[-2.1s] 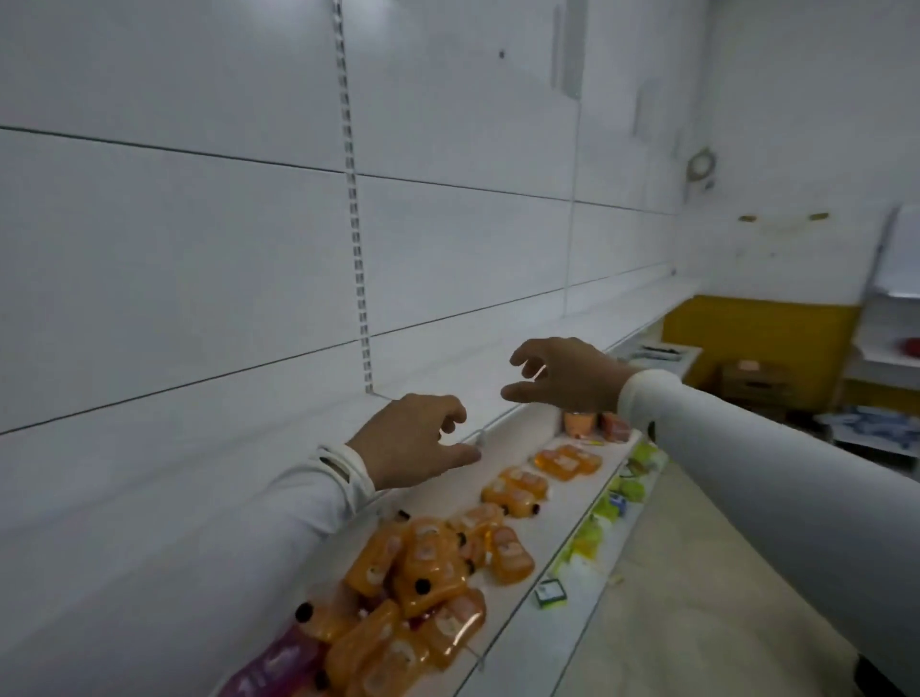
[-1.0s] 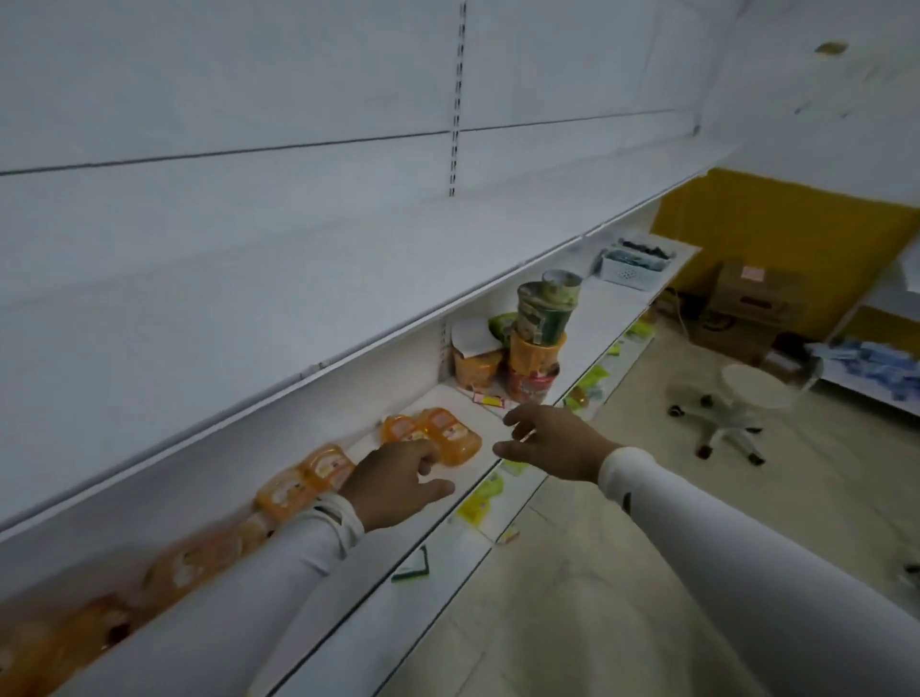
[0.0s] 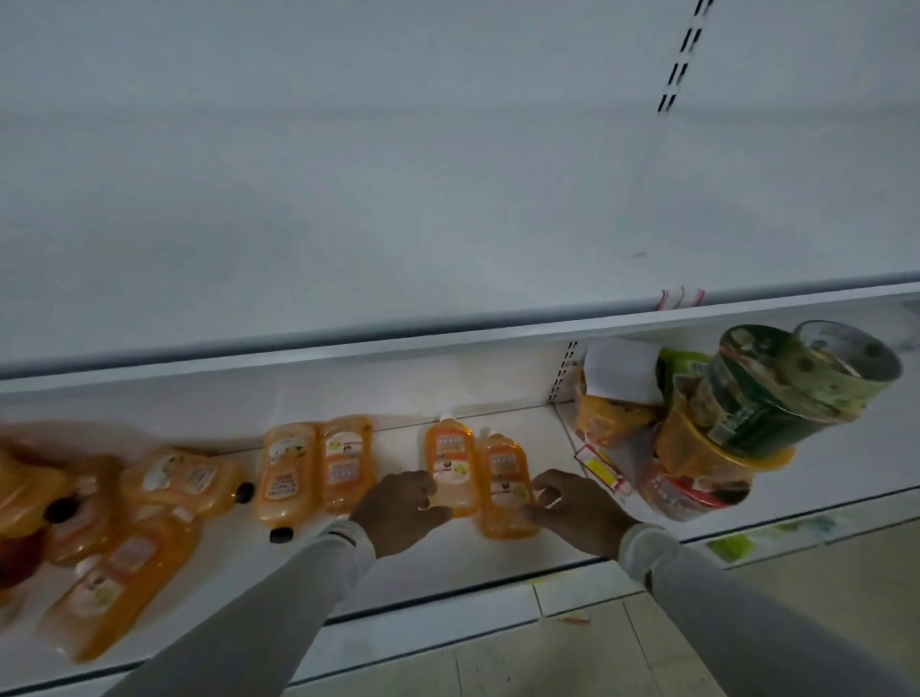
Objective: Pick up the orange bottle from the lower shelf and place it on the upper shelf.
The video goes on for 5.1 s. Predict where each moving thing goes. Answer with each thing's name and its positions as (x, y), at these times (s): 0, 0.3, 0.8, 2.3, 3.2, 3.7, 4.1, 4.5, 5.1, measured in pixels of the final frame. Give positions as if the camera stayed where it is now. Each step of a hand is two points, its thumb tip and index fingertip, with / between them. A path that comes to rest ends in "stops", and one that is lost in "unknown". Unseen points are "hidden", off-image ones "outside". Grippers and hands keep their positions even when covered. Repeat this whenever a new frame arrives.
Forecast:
orange bottle with white cap: (505, 486) (505, 486) (504, 487) hidden hidden hidden hidden hidden outside
left hand: (450, 507)/(433, 493) (454, 492)/(433, 474) (469, 481)/(434, 471) unknown
right hand: (515, 510)/(529, 491) (503, 498)/(517, 481) (494, 500)/(495, 485) unknown

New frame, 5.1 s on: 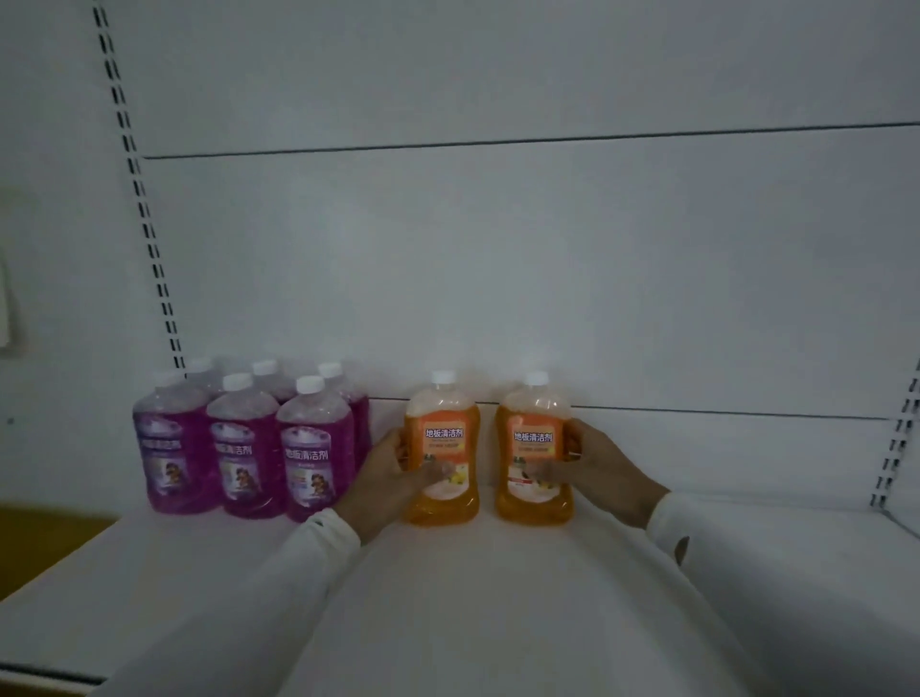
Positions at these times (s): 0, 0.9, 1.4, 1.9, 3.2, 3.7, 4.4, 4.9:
orange bottle with white cap: (441, 451) (436, 436) (437, 435) (429, 436) hidden hidden hidden hidden
orange bottle with white cap: (535, 451) (514, 442) (512, 440) (511, 440) hidden hidden hidden hidden
left hand: (451, 469)/(436, 438) (445, 459)/(428, 432) (437, 460)/(431, 432) (432, 506)/(434, 480) unknown
right hand: (525, 472)/(530, 431) (503, 463)/(532, 429) (503, 460)/(533, 428) (524, 473)/(560, 432) unknown

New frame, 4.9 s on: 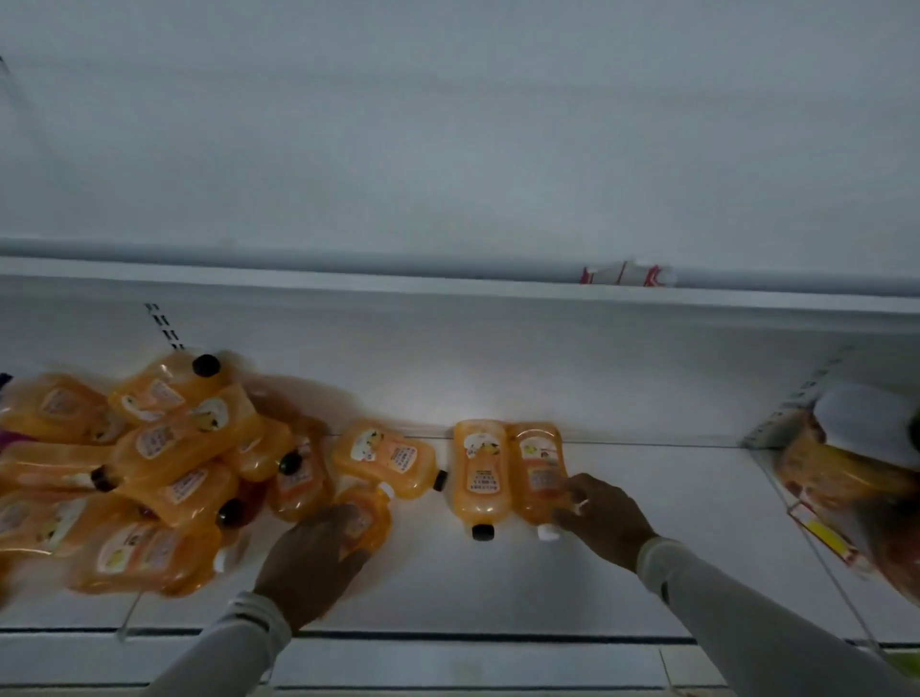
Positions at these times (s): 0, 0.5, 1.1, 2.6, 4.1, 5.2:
orange bottle with white cap: (356, 525) (398, 574) (447, 600) (457, 608) hidden hidden
orange bottle with white cap: (539, 473) (539, 477) (558, 510) (566, 530) hidden hidden
left hand: (373, 539)/(361, 502) (407, 577)/(371, 520) (445, 591)/(384, 535) (456, 590)/(435, 591) unknown
right hand: (544, 511)/(559, 495) (526, 513)/(542, 491) (561, 553)/(565, 523) (549, 520)/(558, 521) unknown

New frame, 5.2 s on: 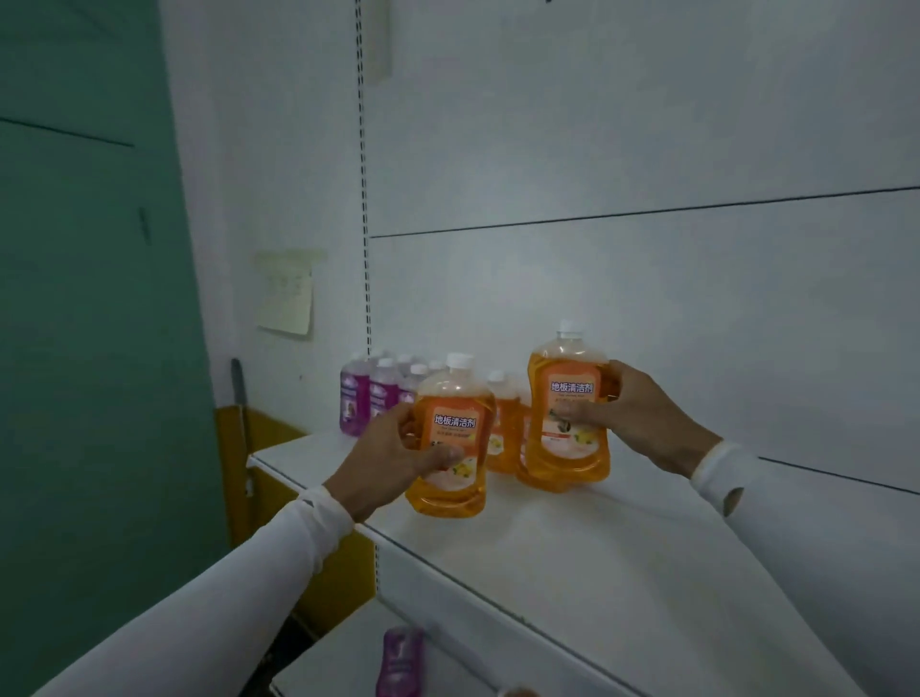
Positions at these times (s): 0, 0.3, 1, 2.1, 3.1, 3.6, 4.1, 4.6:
orange bottle with white cap: (451, 440) (464, 435) (467, 439) (474, 431) hidden hidden hidden hidden
orange bottle with white cap: (568, 408) (579, 417) (591, 457) (597, 451) stops
left hand: (461, 451)/(447, 417) (465, 448)/(461, 421) (466, 448)/(475, 425) (473, 440)/(477, 417) outside unknown
right hand: (553, 408)/(563, 374) (561, 418)/(582, 390) (575, 458)/(602, 438) (577, 460)/(620, 437) outside unknown

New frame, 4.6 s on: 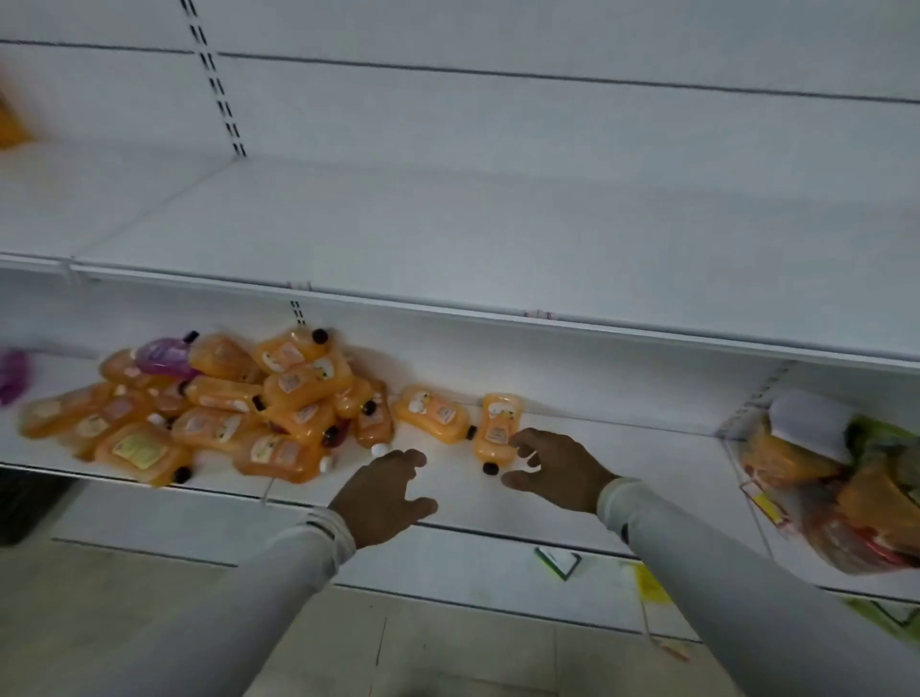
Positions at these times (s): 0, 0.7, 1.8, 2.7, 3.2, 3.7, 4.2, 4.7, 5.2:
orange bottle with black cap: (434, 412) (437, 413) (432, 486) (420, 510) outside outside outside (26, 110) (49, 96)
orange bottle with black cap: (497, 430) (496, 433) (534, 487) (557, 477) (228, 59) outside (48, 45) (99, 103) (114, 96)
left hand: (438, 497)/(426, 453) (439, 427)/(441, 395) (453, 483)/(426, 473) (441, 560)/(416, 502) outside outside outside outside (15, 90)/(17, 70)
right hand: (500, 476)/(509, 444) (505, 435)/(495, 406) (520, 488)/(528, 472) (543, 523)/(543, 455) outside outside outside (38, 99)/(67, 68) (56, 93)/(99, 70)

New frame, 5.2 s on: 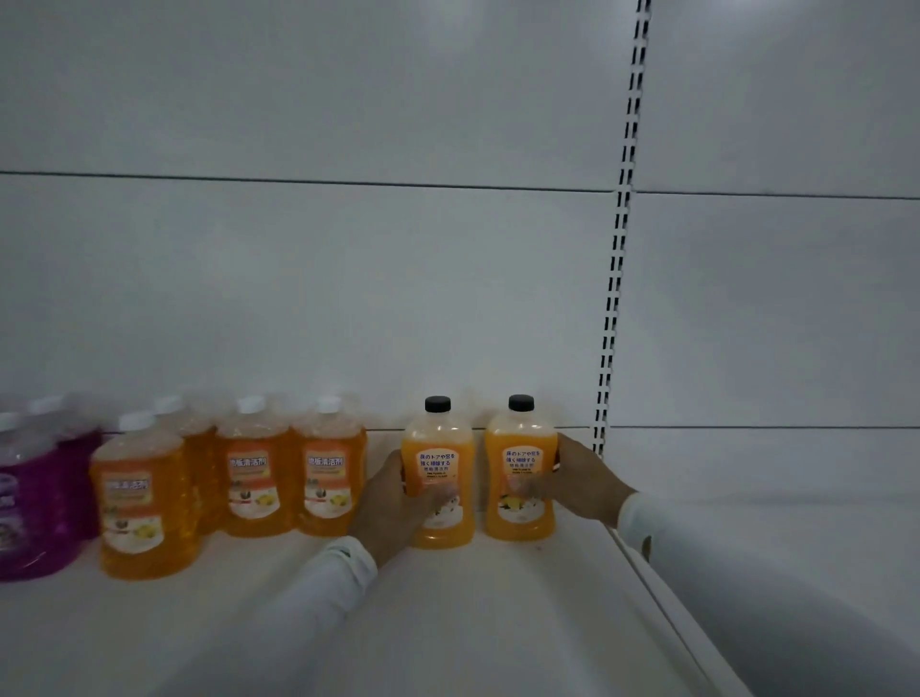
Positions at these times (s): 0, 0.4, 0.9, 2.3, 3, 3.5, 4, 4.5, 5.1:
orange bottle with black cap: (438, 474) (444, 464) (446, 463) (435, 455) stops
orange bottle with black cap: (519, 471) (515, 463) (514, 463) (505, 453) stops
left hand: (457, 485)/(429, 458) (462, 471)/(431, 450) (464, 473)/(428, 449) outside outside outside outside/(552, 687) outside outside
right hand: (504, 485)/(515, 452) (499, 475)/(521, 442) (502, 473)/(531, 439) outside outside outside outside outside outside

